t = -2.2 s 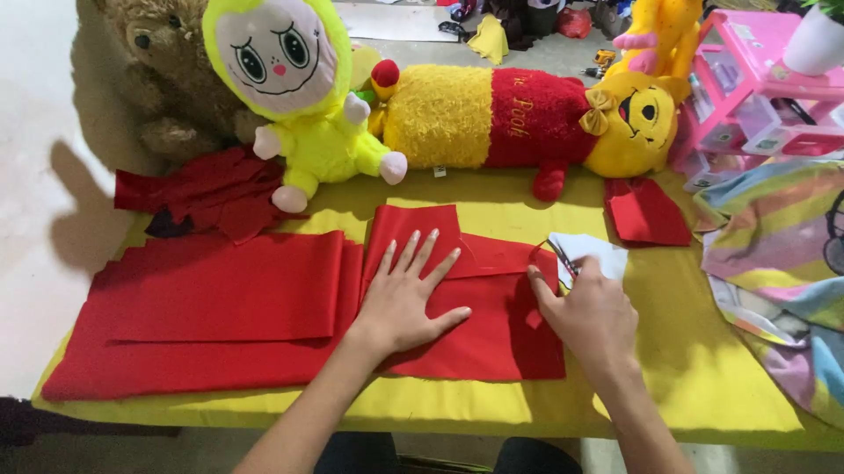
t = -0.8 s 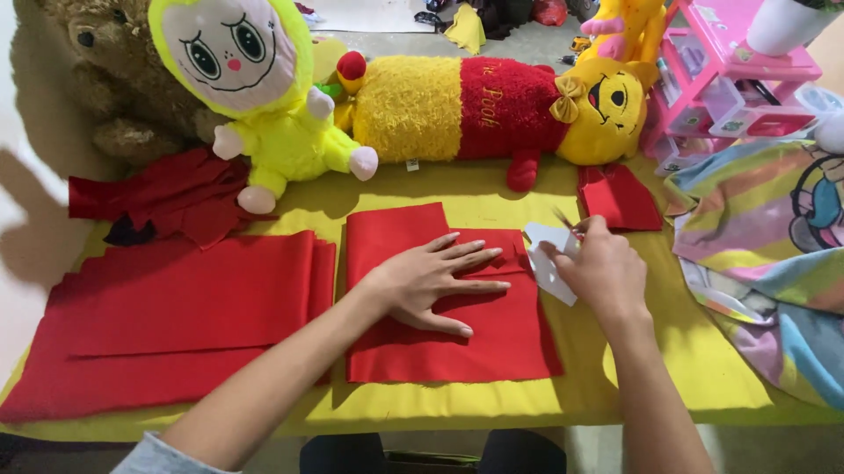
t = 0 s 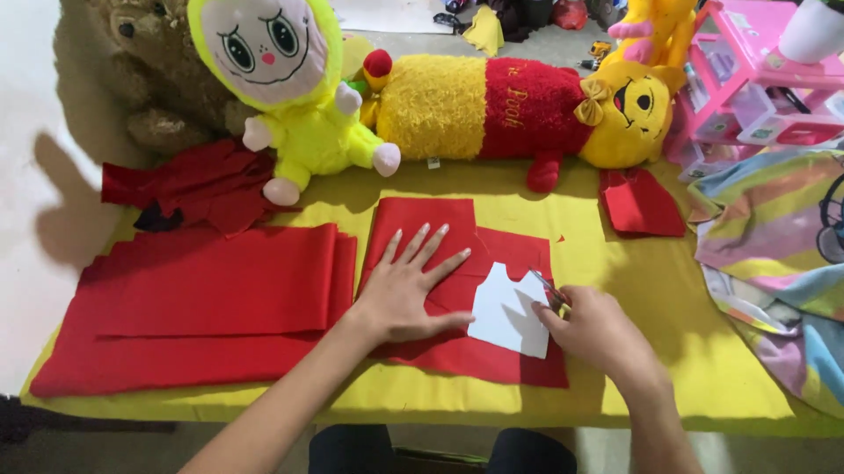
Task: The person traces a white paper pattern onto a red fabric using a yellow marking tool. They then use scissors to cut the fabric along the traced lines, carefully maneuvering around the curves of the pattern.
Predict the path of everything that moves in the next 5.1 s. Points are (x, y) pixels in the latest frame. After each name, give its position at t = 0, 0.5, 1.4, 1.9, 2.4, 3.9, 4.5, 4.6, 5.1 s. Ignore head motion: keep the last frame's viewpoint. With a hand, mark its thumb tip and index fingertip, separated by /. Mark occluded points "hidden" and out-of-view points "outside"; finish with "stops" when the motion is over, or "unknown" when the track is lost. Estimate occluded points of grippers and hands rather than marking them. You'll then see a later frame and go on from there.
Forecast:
white paper pattern: (509, 312) (505, 273) (510, 251) (511, 269) (520, 276) (500, 279) (500, 288) (503, 285) (490, 287)
red fabric piece with notched corner: (462, 296) (459, 277) (475, 262) (465, 256) (465, 258) (449, 246) (447, 253) (447, 252) (431, 251)
green and red thread snips: (553, 294) (545, 239) (566, 225) (559, 240) stops
left hand: (473, 325)/(468, 253) (473, 288)/(465, 233) (461, 247)/(451, 232) (502, 303)/(489, 243) (499, 306)/(502, 255) (401, 255)/(399, 216) (400, 255)/(367, 193) (399, 270)/(396, 218) (449, 275)/(437, 231)
right hand: (541, 317)/(558, 323) (520, 257)/(559, 254) (540, 243)/(559, 222) (547, 260)/(557, 254) (545, 255)/(555, 241) (519, 271)/(523, 256) (517, 271)/(519, 254) (520, 267)/(520, 251) (526, 265)/(531, 251)

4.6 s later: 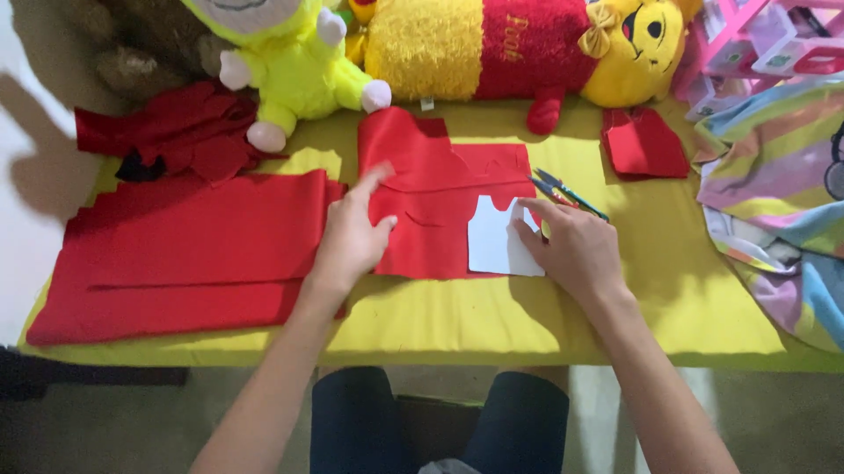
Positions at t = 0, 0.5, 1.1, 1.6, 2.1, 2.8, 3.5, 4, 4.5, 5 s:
yellow tailor's chalk: hidden hidden hidden hidden (563, 224) (568, 213) (560, 196) (545, 195) stops
left hand: (397, 223)/(394, 169) (450, 227)/(436, 181) (501, 271)/(494, 222) (493, 263)/(491, 224) (491, 266)/(499, 228) (491, 270)/(499, 238) (495, 268)/(503, 241) (493, 266)/(508, 247) (494, 265)/(510, 248) (492, 259)/(510, 244)
right hand: (523, 220)/(523, 204) (530, 218)/(535, 204) (527, 228)/(523, 210) (529, 225)/(520, 209) (549, 219)/(525, 207) (576, 207)/(549, 175) (552, 200)/(563, 171) (541, 194)/(537, 184) stops

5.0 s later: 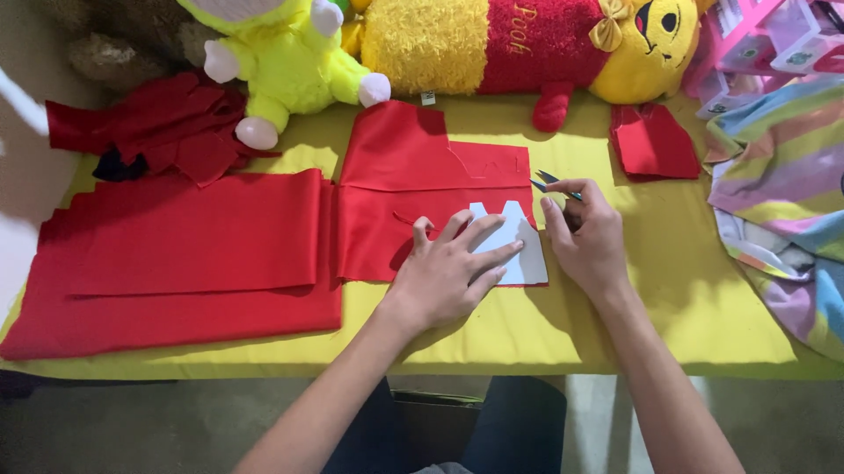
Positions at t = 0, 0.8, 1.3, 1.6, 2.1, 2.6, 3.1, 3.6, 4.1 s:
yellow tailor's chalk: (554, 201) (555, 203) (556, 201) (557, 202) (555, 201) (553, 202) (538, 200) stops
left hand: (499, 268)/(516, 251) (512, 289)/(515, 252) (510, 271)/(516, 241) (509, 282)/(512, 248) (506, 281)/(510, 255) (509, 276)/(514, 250) (509, 277)/(520, 242) (504, 274)/(521, 244) (500, 278)/(512, 251)
right hand: (549, 204)/(548, 191) (551, 202)/(550, 192) (551, 200)/(551, 187) (551, 202)/(551, 188) (550, 203)/(552, 189) (548, 204)/(550, 188) (537, 199)/(535, 190) stops

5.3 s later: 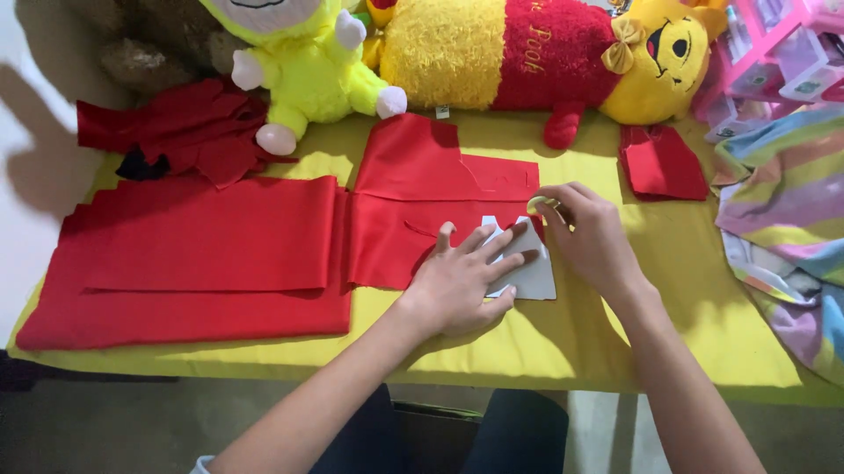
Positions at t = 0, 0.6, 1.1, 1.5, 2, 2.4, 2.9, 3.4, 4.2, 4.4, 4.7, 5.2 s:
yellow tailor's chalk: (539, 205) (526, 205) (532, 211) (511, 215) (506, 223) (496, 232) (500, 222) (497, 205) (498, 210) (498, 209) (499, 207) (486, 210)
left hand: (506, 290)/(519, 264) (505, 291)/(517, 263) (506, 296)/(509, 270) (505, 298)/(505, 277) (505, 297)/(507, 273) (503, 297)/(506, 270) (508, 296)/(514, 265) (500, 297)/(501, 275) (510, 293)/(519, 259) (510, 291)/(519, 260) (510, 292)/(518, 261) (514, 297)/(513, 271)
right hand: (541, 208)/(536, 195) (527, 207)/(525, 196) (532, 214)/(534, 207) (522, 214)/(512, 210) (524, 215)/(519, 219) (505, 236)/(501, 232) (500, 227)/(498, 220) (500, 204)/(495, 199) (500, 213)/(493, 203) (499, 211)/(494, 205) (499, 210)/(490, 202) (487, 211)/(482, 207)

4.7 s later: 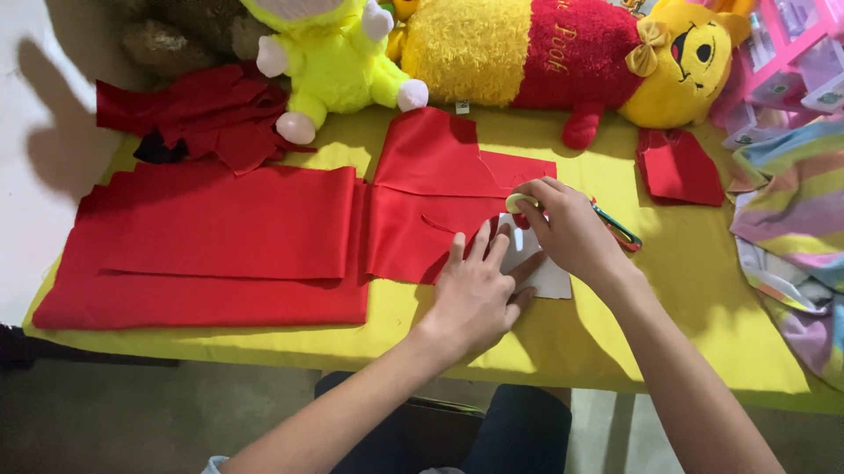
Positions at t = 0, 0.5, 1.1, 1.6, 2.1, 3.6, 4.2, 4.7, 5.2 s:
yellow tailor's chalk: (521, 203) (508, 205) (544, 210) (512, 215) (498, 223) (496, 242) (498, 246) (498, 248) (507, 250)
left hand: (526, 288)/(535, 258) (531, 293)/(530, 267) (511, 260)/(513, 220) (489, 264)/(507, 186) (510, 266)/(500, 187) (491, 260)/(506, 218) (474, 262)/(496, 227) (497, 283)/(498, 224) (473, 246)/(494, 225)
right hand: (521, 205)/(513, 198) (509, 206)/(505, 203) (548, 212)/(542, 207) (522, 214)/(517, 212) (522, 212)/(514, 218) (511, 247)/(498, 243) (531, 234)/(506, 235) (541, 236)/(512, 236) (537, 243)/(510, 246)

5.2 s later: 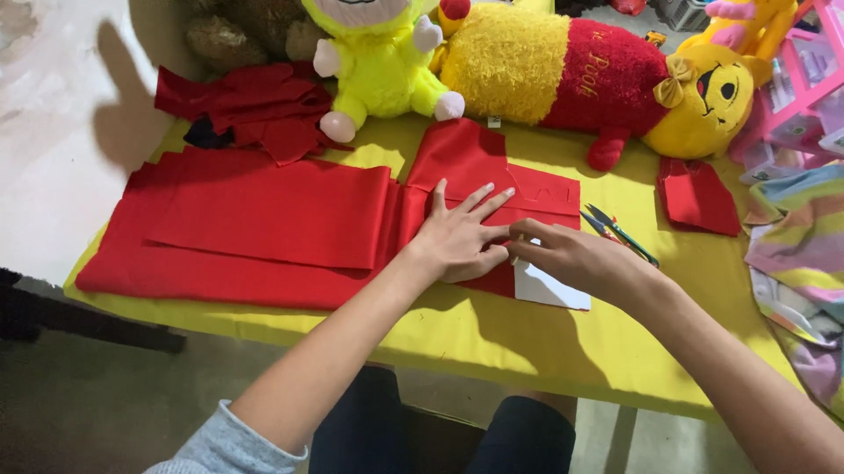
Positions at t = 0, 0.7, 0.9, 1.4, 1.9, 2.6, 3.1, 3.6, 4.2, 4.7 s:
white paper pattern: (551, 273) (548, 270) (550, 270) (553, 276) (551, 276) (552, 274) (552, 276) (549, 269) (561, 266) (576, 273)
yellow tailor's chalk: (526, 255) (542, 258) (543, 258) hidden hidden hidden hidden hidden (574, 267) (636, 281)
left hand: (493, 250)/(513, 232) (524, 282)/(529, 229) (523, 281)/(531, 230) (494, 276)/(521, 229) (508, 279)/(522, 224) (484, 279)/(528, 226) (482, 281)/(531, 227) (493, 287)/(532, 226) (520, 234)/(524, 204) (515, 228)/(520, 194)
right hand: (554, 251)/(528, 252) (550, 265)/(539, 254) (551, 266)/(539, 254) (544, 247)/(525, 248) (555, 258)/(523, 254) (565, 266)/(527, 266) (564, 267)/(531, 268) (560, 270)/(533, 278) (577, 271)/(568, 260) (616, 278)/(634, 272)

